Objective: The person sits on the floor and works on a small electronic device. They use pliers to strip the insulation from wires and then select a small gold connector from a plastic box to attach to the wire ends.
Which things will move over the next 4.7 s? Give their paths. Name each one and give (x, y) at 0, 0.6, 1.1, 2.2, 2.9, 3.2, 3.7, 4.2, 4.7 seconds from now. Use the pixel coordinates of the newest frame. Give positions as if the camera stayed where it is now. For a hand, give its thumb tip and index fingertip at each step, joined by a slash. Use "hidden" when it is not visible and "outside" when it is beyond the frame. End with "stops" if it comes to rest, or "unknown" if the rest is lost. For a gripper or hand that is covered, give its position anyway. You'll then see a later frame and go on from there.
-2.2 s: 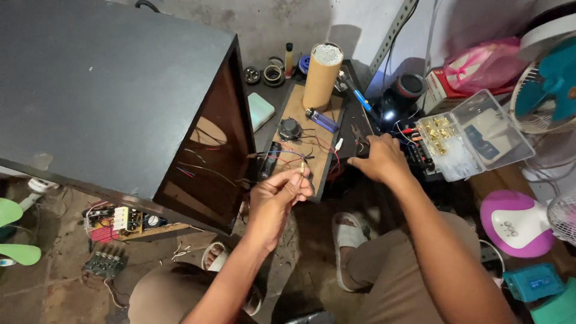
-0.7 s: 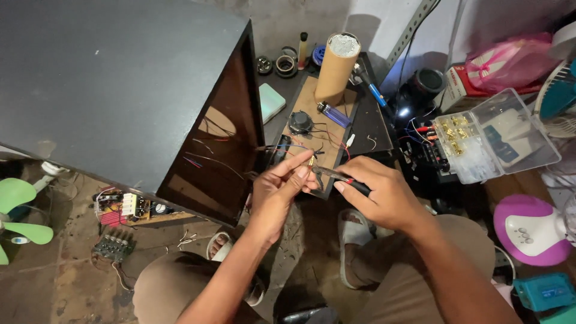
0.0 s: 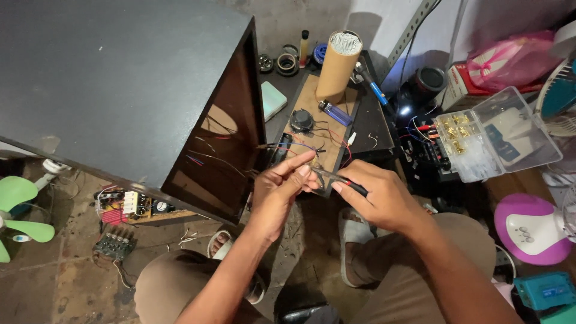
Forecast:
pliers with black and red handles: (343, 181) (334, 195) (334, 203) (336, 167) (415, 107) (422, 112) (358, 159) (434, 125) (491, 128)
thin speaker wire: (305, 170) (303, 167) (308, 177) (314, 156) (322, 176) (322, 172) (321, 168) (326, 170) (315, 171)
left hand: (309, 168)/(312, 153) (302, 164)/(308, 142) (314, 172)/(326, 178) (312, 153)/(317, 172) (326, 177)/(324, 201) (323, 172)/(338, 183) (323, 167)/(337, 167) (327, 172)/(339, 173) (318, 171)/(329, 173)
right hand: (338, 181)/(331, 179) (330, 189)/(329, 211) (321, 212)/(329, 220) (331, 171)/(338, 175) (412, 116)/(401, 134) (420, 118)/(416, 131) (352, 163)/(358, 161) (428, 134)/(441, 148) (487, 129)/(498, 144)

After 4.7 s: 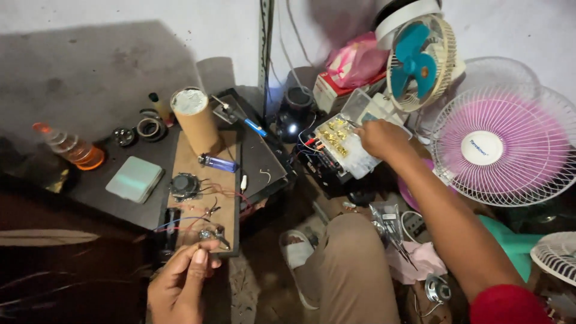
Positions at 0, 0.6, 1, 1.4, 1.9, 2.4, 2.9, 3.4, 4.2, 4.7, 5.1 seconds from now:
clear plastic box of connectors: (358, 140) (358, 140) (358, 140) (358, 140) (358, 140) (358, 140) (362, 136) (366, 137) (286, 239) (270, 252) (266, 251)
thin speaker wire: (200, 251) (199, 251) (200, 251) (198, 254) (197, 255) (195, 255) (196, 254) (193, 252) (229, 255) (204, 260) (194, 251)
left hand: (202, 252)/(218, 244) (203, 250)/(215, 242) (201, 252)/(216, 244) (199, 256)/(215, 247) (198, 257)/(213, 248) (197, 257)/(212, 248) (196, 257)/(214, 247) (196, 255)/(212, 244) (232, 255)/(254, 246) (209, 259)/(226, 249) (202, 251)/(216, 234)
right hand: (355, 130)/(369, 139) (348, 133)/(367, 143) (344, 132)/(358, 140) (355, 129)/(348, 118) (363, 135)/(347, 124) (364, 121)/(371, 122) (385, 151)/(391, 157) (392, 148)/(398, 155) (321, 195)/(320, 196) (305, 209)/(303, 210) (303, 197)/(301, 196)

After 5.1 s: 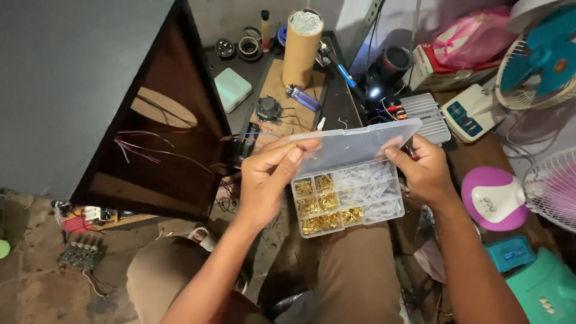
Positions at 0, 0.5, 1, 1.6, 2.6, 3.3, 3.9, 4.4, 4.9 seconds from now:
pliers with black and red handles: hidden (419, 142) (461, 149) (330, 216) (417, 170) (340, 225) (332, 218) (303, 228) (294, 227)
clear plastic box of connectors: (347, 178) (345, 171) (341, 171) (340, 169) (338, 170) (339, 168) (341, 164) stops
thin speaker wire: (295, 149) (289, 134) (283, 128) (286, 129) (279, 129) stops
left hand: (303, 151)/(317, 142) (293, 134)/(310, 123) (287, 131)/(303, 121) (290, 130)/(302, 121) (283, 135)/(294, 121) (287, 134)/(299, 122) (287, 132)/(297, 119) (287, 130)/(296, 119) (285, 128)/(296, 118)
right hand: (386, 149)/(383, 148) (394, 150)/(398, 144) (428, 146)/(430, 149) (328, 198)/(328, 196) (385, 179)/(382, 175) (347, 212)/(328, 202) (329, 207)/(322, 204) (303, 207)/(311, 207) (301, 202)/(305, 206)

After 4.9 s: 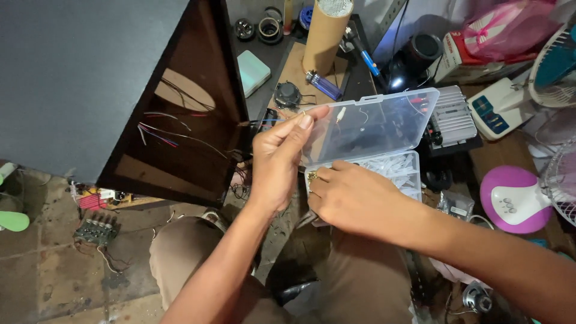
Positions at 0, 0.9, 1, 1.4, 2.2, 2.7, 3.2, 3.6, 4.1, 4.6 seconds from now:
pliers with black and red handles: (311, 219) (313, 220) (314, 221) (317, 221) (340, 203) (330, 204) (325, 205) (343, 189) (402, 168) (448, 124)
right hand: (318, 194)/(322, 198) (318, 194)/(323, 197) (318, 195)/(323, 197) (321, 195)/(325, 197) (339, 191)/(338, 193) (339, 193)/(332, 196) (331, 188)/(324, 197) (336, 190)/(327, 197) (367, 188)/(366, 182) (420, 140)/(415, 117)

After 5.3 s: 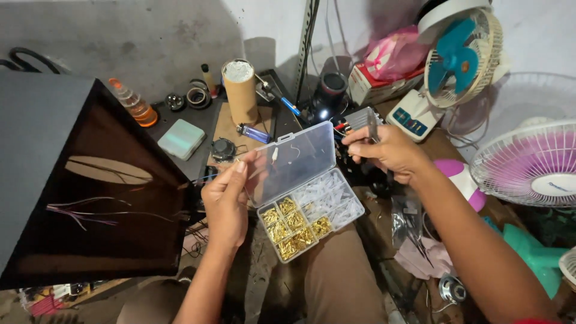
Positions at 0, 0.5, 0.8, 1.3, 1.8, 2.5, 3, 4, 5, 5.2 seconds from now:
pliers with black and red handles: (373, 137) (313, 126) (316, 121) (346, 163) (415, 141) hidden hidden (300, 130) (304, 128) (307, 130)
clear plastic box of connectors: (301, 191) (293, 201) (291, 200) (300, 192) (375, 124) (387, 119) stops
thin speaker wire: (239, 162) (218, 179) (220, 175) (230, 164) (231, 167) (242, 200) (240, 202) (235, 203) (236, 196) (235, 197)
left hand: (244, 164)/(251, 151) (223, 183)/(233, 170) (225, 180)/(234, 167) (235, 166)/(244, 155) (236, 170)/(244, 159) (242, 203)/(253, 203) (240, 204)/(251, 206) (237, 205)/(244, 197) (236, 200)/(242, 194) (237, 200)/(244, 196)
right hand: (352, 150)/(348, 138) (305, 144)/(302, 141) (305, 135)/(305, 134) (330, 173)/(328, 173) (400, 135)/(401, 138) (403, 133)/(405, 140) (426, 142)/(426, 143) (301, 153)/(306, 144) (301, 141)/(302, 138) (300, 142)/(303, 140)

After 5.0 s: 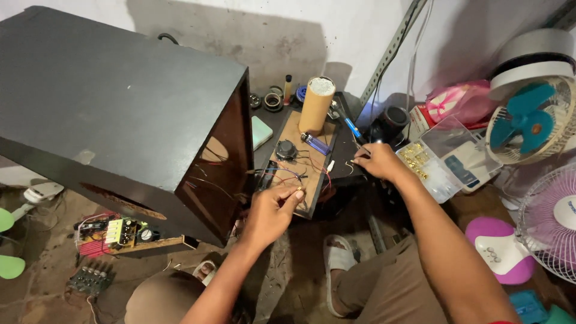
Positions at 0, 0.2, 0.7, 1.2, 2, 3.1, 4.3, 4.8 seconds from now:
pliers with black and red handles: (362, 149) (364, 152) (358, 151) (360, 145) (313, 186) (320, 177) (321, 180) (319, 182)
thin speaker wire: (300, 190) (300, 191) (301, 191) (297, 189) (288, 185) (284, 182) (299, 194) (299, 200)
small gold connector: (353, 161) (353, 161) (349, 162) (333, 169) (295, 184) (288, 179) (302, 190) (303, 196)
left hand: (300, 193)/(305, 189) (301, 193)/(307, 191) (302, 194)/(308, 192) (300, 192)/(303, 188) (295, 186)/(298, 184) (290, 182)/(294, 179) (300, 195)/(307, 198) (299, 202)/(307, 204)
right hand: (356, 160)/(357, 158) (354, 162)/(356, 160) (352, 164)/(355, 165) (355, 153)/(362, 156) (306, 190)/(304, 186) (298, 180)/(293, 175) (306, 186)/(301, 186) (308, 193)/(302, 194)

